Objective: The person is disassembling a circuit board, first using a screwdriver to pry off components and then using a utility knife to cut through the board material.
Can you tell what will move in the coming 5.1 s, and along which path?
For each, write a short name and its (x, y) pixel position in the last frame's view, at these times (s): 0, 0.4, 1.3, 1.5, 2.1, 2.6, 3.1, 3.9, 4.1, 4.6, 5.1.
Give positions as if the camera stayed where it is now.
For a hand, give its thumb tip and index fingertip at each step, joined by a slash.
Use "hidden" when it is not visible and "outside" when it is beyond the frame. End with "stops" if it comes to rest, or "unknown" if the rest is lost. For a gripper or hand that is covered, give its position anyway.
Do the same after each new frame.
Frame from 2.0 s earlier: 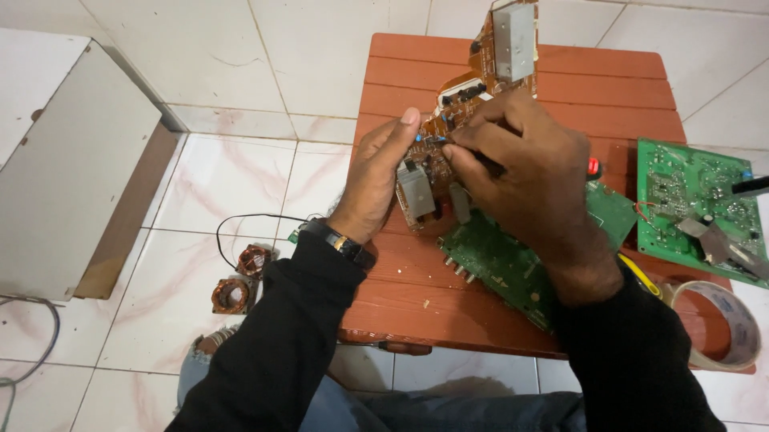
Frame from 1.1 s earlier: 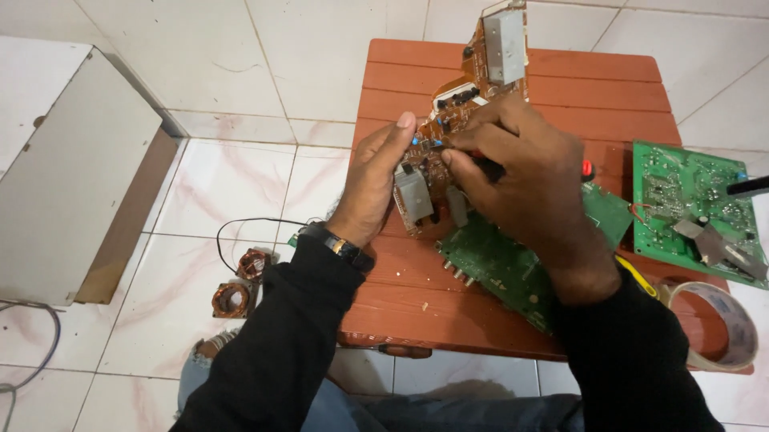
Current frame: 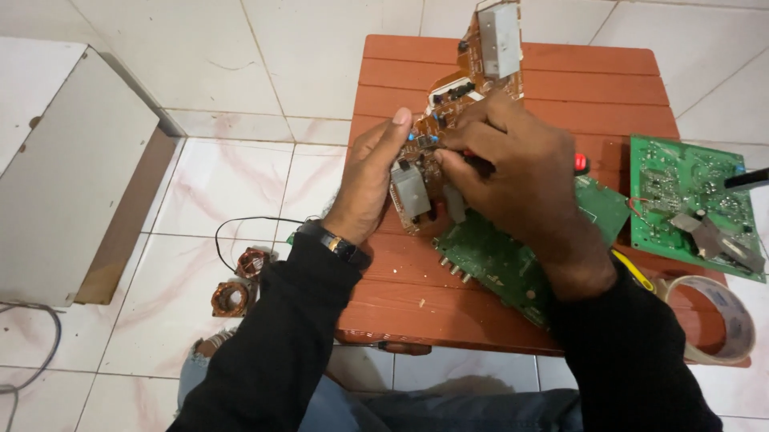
brown circuit board with green underside: (454, 130) (454, 129) (448, 125) (447, 125) (449, 134) (451, 132) (454, 131) (466, 133) (465, 134) (466, 127) (472, 138)
red utility knife: (507, 158) (509, 158) (509, 156) (508, 157) (500, 138) (496, 147) (514, 135) (645, 91) (624, 73) (581, 109) (592, 112)
left hand: (399, 120)/(434, 126) (403, 121)/(432, 133) (400, 118)/(435, 127) (399, 119)/(428, 141) (426, 147)/(439, 121) (414, 157)/(432, 120) (415, 157)/(433, 116) (427, 146)/(435, 117) (428, 153)/(432, 117) (432, 159)/(424, 120) (409, 135)/(422, 124)
right hand: (443, 152)/(447, 147) (442, 151)/(454, 151) (438, 145)/(454, 143) (438, 143)/(453, 141) (465, 122)/(472, 120) (457, 126)/(465, 126) (479, 125)/(476, 118) (659, 40)/(654, 40) (624, 52)/(612, 52) (542, 101)/(549, 94) (544, 101)/(548, 100)

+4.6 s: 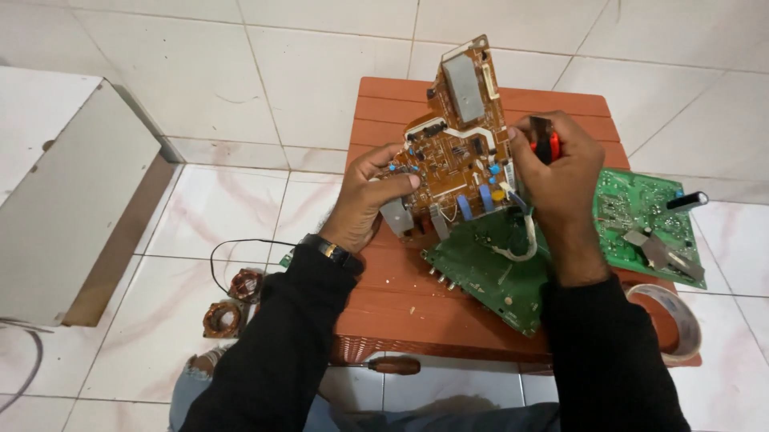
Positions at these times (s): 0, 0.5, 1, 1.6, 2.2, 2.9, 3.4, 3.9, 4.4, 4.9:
brown circuit board with green underside: (449, 156) (454, 165) (457, 166) (455, 170) (454, 171) (454, 172) (453, 172) (454, 173) (453, 167) (454, 153)
red utility knife: (544, 143) (552, 145) (558, 148) (556, 150) (556, 155) (556, 155) (555, 158) (555, 158) (553, 151) (543, 154)
left hand: (421, 181)/(413, 149) (400, 161)/(411, 153) (370, 138)/(408, 152) (358, 138)/(411, 157) (362, 135)/(412, 159) (362, 135)/(410, 158) (360, 134)/(408, 158) (370, 129)/(404, 155) (365, 129)/(407, 155) (375, 136)/(395, 138)
right hand: (512, 135)/(517, 130) (513, 135)/(517, 134) (521, 135)/(518, 138) (520, 138)/(517, 147) (520, 143)/(515, 149) (520, 145)/(515, 148) (517, 143)/(512, 150) (518, 143)/(512, 150) (518, 139)/(513, 144) (490, 153)/(506, 141)

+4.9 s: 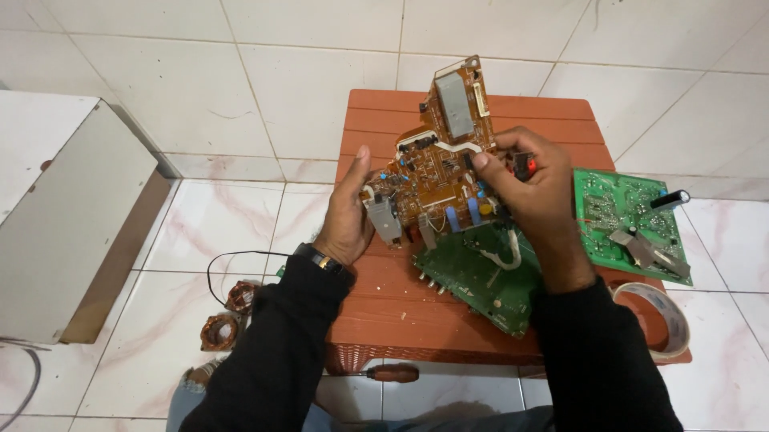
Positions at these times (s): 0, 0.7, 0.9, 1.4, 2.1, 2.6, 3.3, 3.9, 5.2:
brown circuit board with green underside: (440, 166) (440, 167) (435, 168) (431, 174) (427, 177) stops
red utility knife: (525, 164) (528, 159) (532, 157) (498, 171) (485, 183) (468, 183) (460, 196) stops
left hand: (362, 152)/(383, 152) (403, 187)/(405, 172) (404, 186)/(404, 174) (414, 186)/(399, 171) (391, 184)/(406, 189) (394, 189)/(407, 187) (392, 190)/(405, 195) (393, 189)/(406, 189) (392, 192)/(408, 187)
right hand: (473, 165)/(489, 152) (481, 145)/(487, 144) (483, 147)/(524, 126) (469, 152)/(483, 165) (456, 173)/(461, 172) (448, 185)/(451, 169) (439, 196)/(438, 180) (443, 192)/(446, 174) (439, 189)/(442, 183)

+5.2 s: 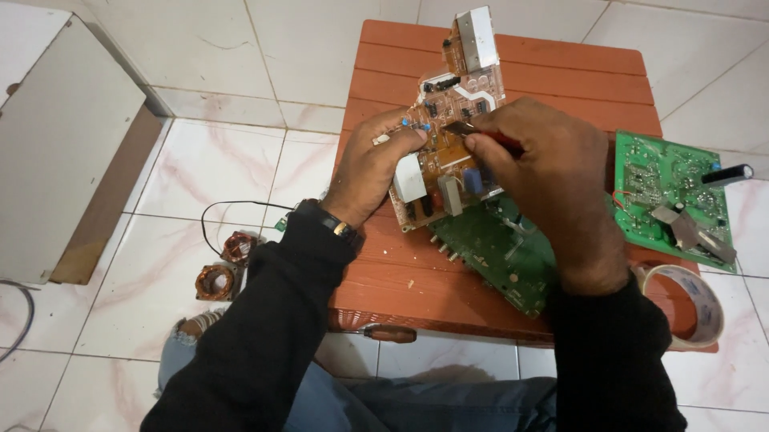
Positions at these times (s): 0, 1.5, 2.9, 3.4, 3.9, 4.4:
brown circuit board with green underside: (453, 125) (452, 123) (455, 127) (446, 133) (450, 139) (457, 147)
red utility knife: (505, 142) (501, 146) (540, 119) (586, 126) (561, 407) (442, 391)
right hand: (472, 136)/(478, 129) (482, 116)/(480, 124) (511, 108)/(520, 97) (555, 103)/(570, 109) (520, 389)/(529, 377) (415, 382)/(426, 398)

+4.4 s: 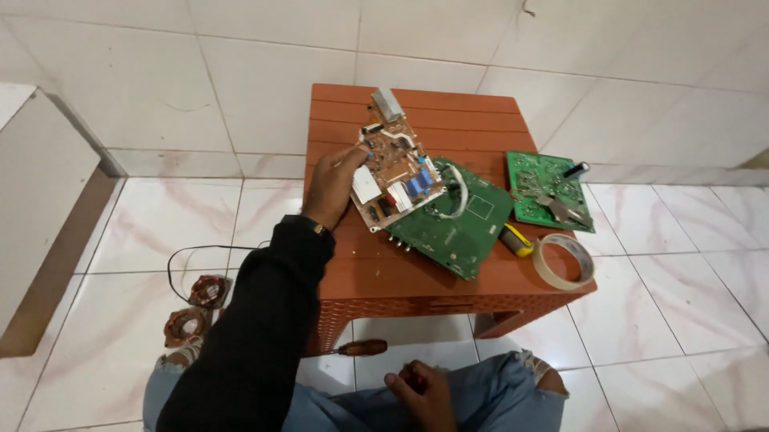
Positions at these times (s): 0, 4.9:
brown circuit board with green underside: (393, 163) (455, 214)
left hand: (362, 151)/(376, 157) (436, 250)/(436, 199)

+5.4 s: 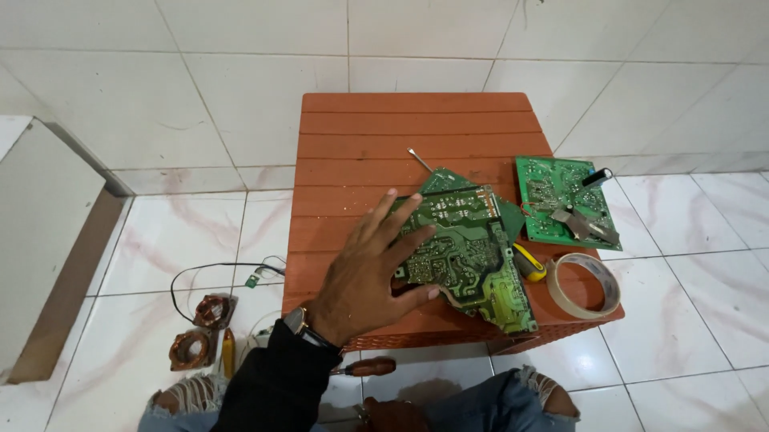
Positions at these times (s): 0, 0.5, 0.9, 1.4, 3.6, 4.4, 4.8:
red utility knife: hidden (365, 411) (426, 406) (440, 249) (434, 234) stops
left hand: (440, 288)/(437, 228) (442, 292)/(439, 222) (441, 275)/(437, 219) (448, 307)/(446, 217) (447, 282)/(446, 266) (445, 283)/(432, 284) (444, 285)/(444, 270)

